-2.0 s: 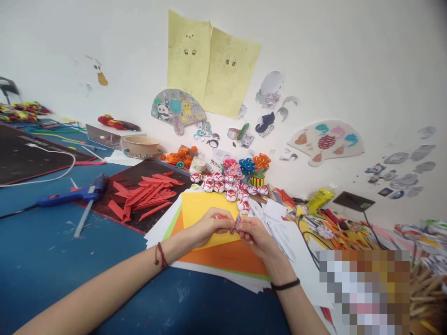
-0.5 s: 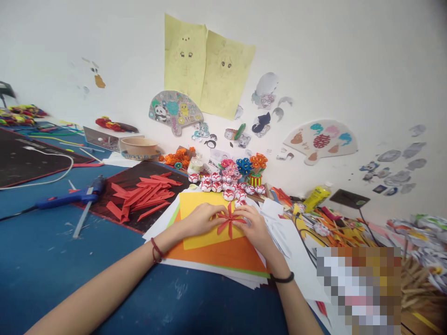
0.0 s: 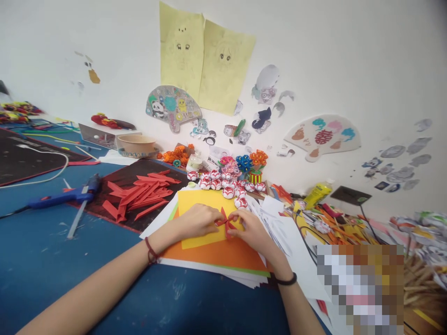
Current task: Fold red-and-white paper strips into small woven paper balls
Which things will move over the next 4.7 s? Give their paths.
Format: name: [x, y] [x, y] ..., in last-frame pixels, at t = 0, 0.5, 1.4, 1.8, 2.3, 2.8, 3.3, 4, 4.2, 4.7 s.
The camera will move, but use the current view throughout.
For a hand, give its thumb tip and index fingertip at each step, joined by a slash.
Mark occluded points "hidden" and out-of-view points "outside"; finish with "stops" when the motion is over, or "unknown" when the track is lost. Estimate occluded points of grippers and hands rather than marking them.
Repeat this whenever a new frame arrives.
left hand: [218, 227]/[221, 225] [216, 229]/[218, 226] [216, 223]/[217, 224] [224, 229]/[219, 226] [228, 229]/[226, 227] [227, 230]/[227, 225] [225, 226]/[222, 226] stops
right hand: [229, 229]/[230, 221] [232, 229]/[228, 221] [233, 219]/[233, 214] [235, 222]/[234, 219] [228, 228]/[228, 222] [230, 227]/[226, 223] stops

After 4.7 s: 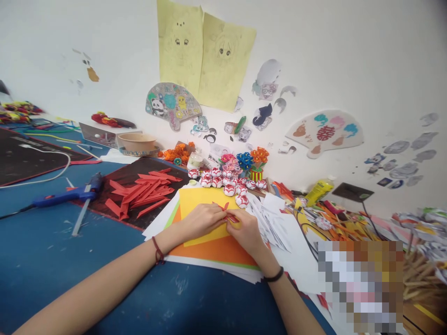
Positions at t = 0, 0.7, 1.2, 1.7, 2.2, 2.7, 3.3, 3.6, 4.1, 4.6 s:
left hand: [226, 221]/[226, 219] [224, 222]/[223, 220] [224, 221]/[224, 219] [223, 219]/[222, 219] [223, 220]/[217, 223] [226, 223]/[220, 225] [226, 227]/[220, 228] [225, 226]/[220, 228] [227, 224]/[222, 226] [228, 218]/[223, 219]
right hand: [230, 221]/[225, 213] [230, 221]/[224, 214] [230, 221]/[223, 213] [229, 218]/[225, 214] [230, 220]/[224, 224] [231, 223]/[227, 228] [233, 225]/[232, 234] [234, 225]/[231, 233] [234, 222]/[230, 229] [231, 220]/[229, 221]

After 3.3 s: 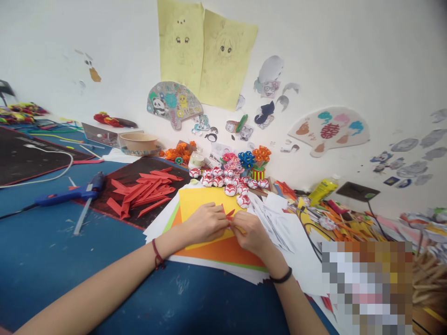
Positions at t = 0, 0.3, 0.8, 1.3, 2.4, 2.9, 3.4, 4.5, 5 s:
white paper strip: hidden hidden hidden hidden hidden hidden [273, 210] [228, 220] [231, 222]
left hand: [227, 227]/[222, 228] [227, 226]/[222, 227] [229, 224]/[224, 226] [229, 218]/[225, 219] [225, 214]/[223, 215] [223, 216]/[225, 220] [227, 214]/[226, 218] [225, 212]/[224, 216] [231, 218]/[227, 219]
right hand: [235, 224]/[233, 233] [235, 225]/[233, 233] [236, 222]/[232, 229] [232, 220]/[230, 221] [233, 217]/[230, 217] [236, 219]/[231, 224] [277, 204]/[275, 209] [227, 219]/[229, 218] [235, 216]/[234, 221]

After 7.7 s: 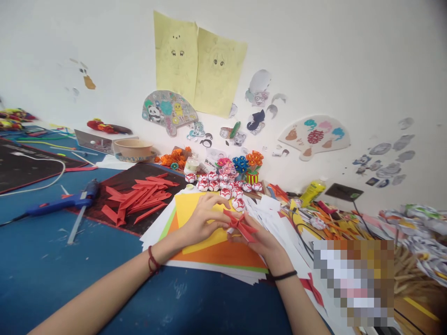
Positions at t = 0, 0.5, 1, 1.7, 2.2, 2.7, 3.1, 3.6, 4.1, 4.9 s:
red woven paper strip piece: [239, 224] [233, 215] [231, 216] [234, 212] [235, 213] [233, 214] [233, 214] [233, 218] [227, 210] [229, 209]
white paper strip: [237, 220] [226, 213] [223, 212] [223, 210] [225, 209] [223, 211] [222, 211] [236, 212] [243, 210] [237, 216]
left hand: [229, 221]/[233, 226] [226, 213]/[215, 217] [222, 218]/[218, 225] [226, 223]/[224, 230] [229, 224]/[227, 230] [228, 220]/[219, 225] [226, 224]/[222, 232] [221, 208]/[218, 210] [223, 218]/[216, 225] [220, 205]/[217, 207]
right hand: [244, 209]/[225, 214] [231, 216]/[235, 203] [229, 215]/[232, 214] [230, 216]/[233, 213] [229, 217]/[233, 215] [228, 217]/[232, 215] [228, 219]/[231, 217] [232, 216]/[230, 212] [243, 212]/[240, 209] [235, 216]/[233, 214]

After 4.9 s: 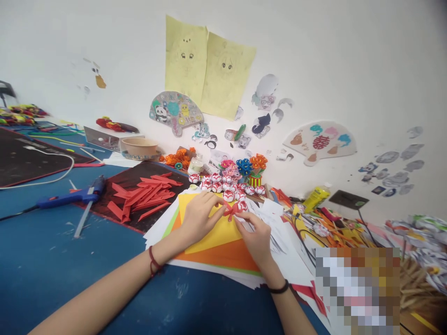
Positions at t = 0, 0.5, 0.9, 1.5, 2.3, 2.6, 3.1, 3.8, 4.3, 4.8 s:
red woven paper strip piece: [233, 211] [224, 220] [224, 224] [224, 227] [223, 226] [227, 221] [229, 219] stops
white paper strip: [241, 219] [233, 222] [233, 225] [234, 227] [234, 227] [237, 223] [239, 221] [240, 220] [237, 219] [237, 217]
left hand: [224, 206]/[221, 208] [230, 211]/[223, 220] [229, 214]/[223, 223] [226, 216]/[223, 226] [229, 217]/[227, 226] [226, 207]/[225, 211] [232, 225]/[231, 220] [230, 222]/[230, 220] [232, 222]/[230, 221] [230, 221]/[228, 218]
right hand: [239, 219]/[236, 216] [229, 222]/[229, 216] [228, 224]/[224, 229] [229, 226]/[227, 235] [230, 226]/[227, 233] [232, 222]/[231, 229] [234, 220]/[234, 226] [236, 221]/[237, 217] [239, 221]/[234, 222] [239, 221]/[234, 222]

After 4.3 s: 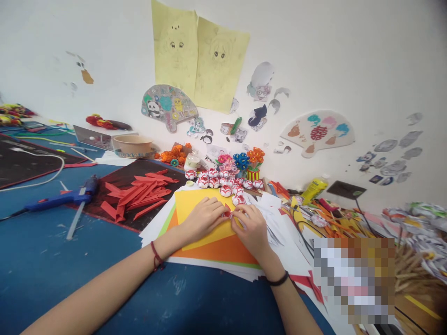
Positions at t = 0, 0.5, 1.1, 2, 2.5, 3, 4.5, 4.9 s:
red woven paper strip piece: [228, 213] [227, 212] [229, 213] [226, 208] [223, 212] [224, 200] stops

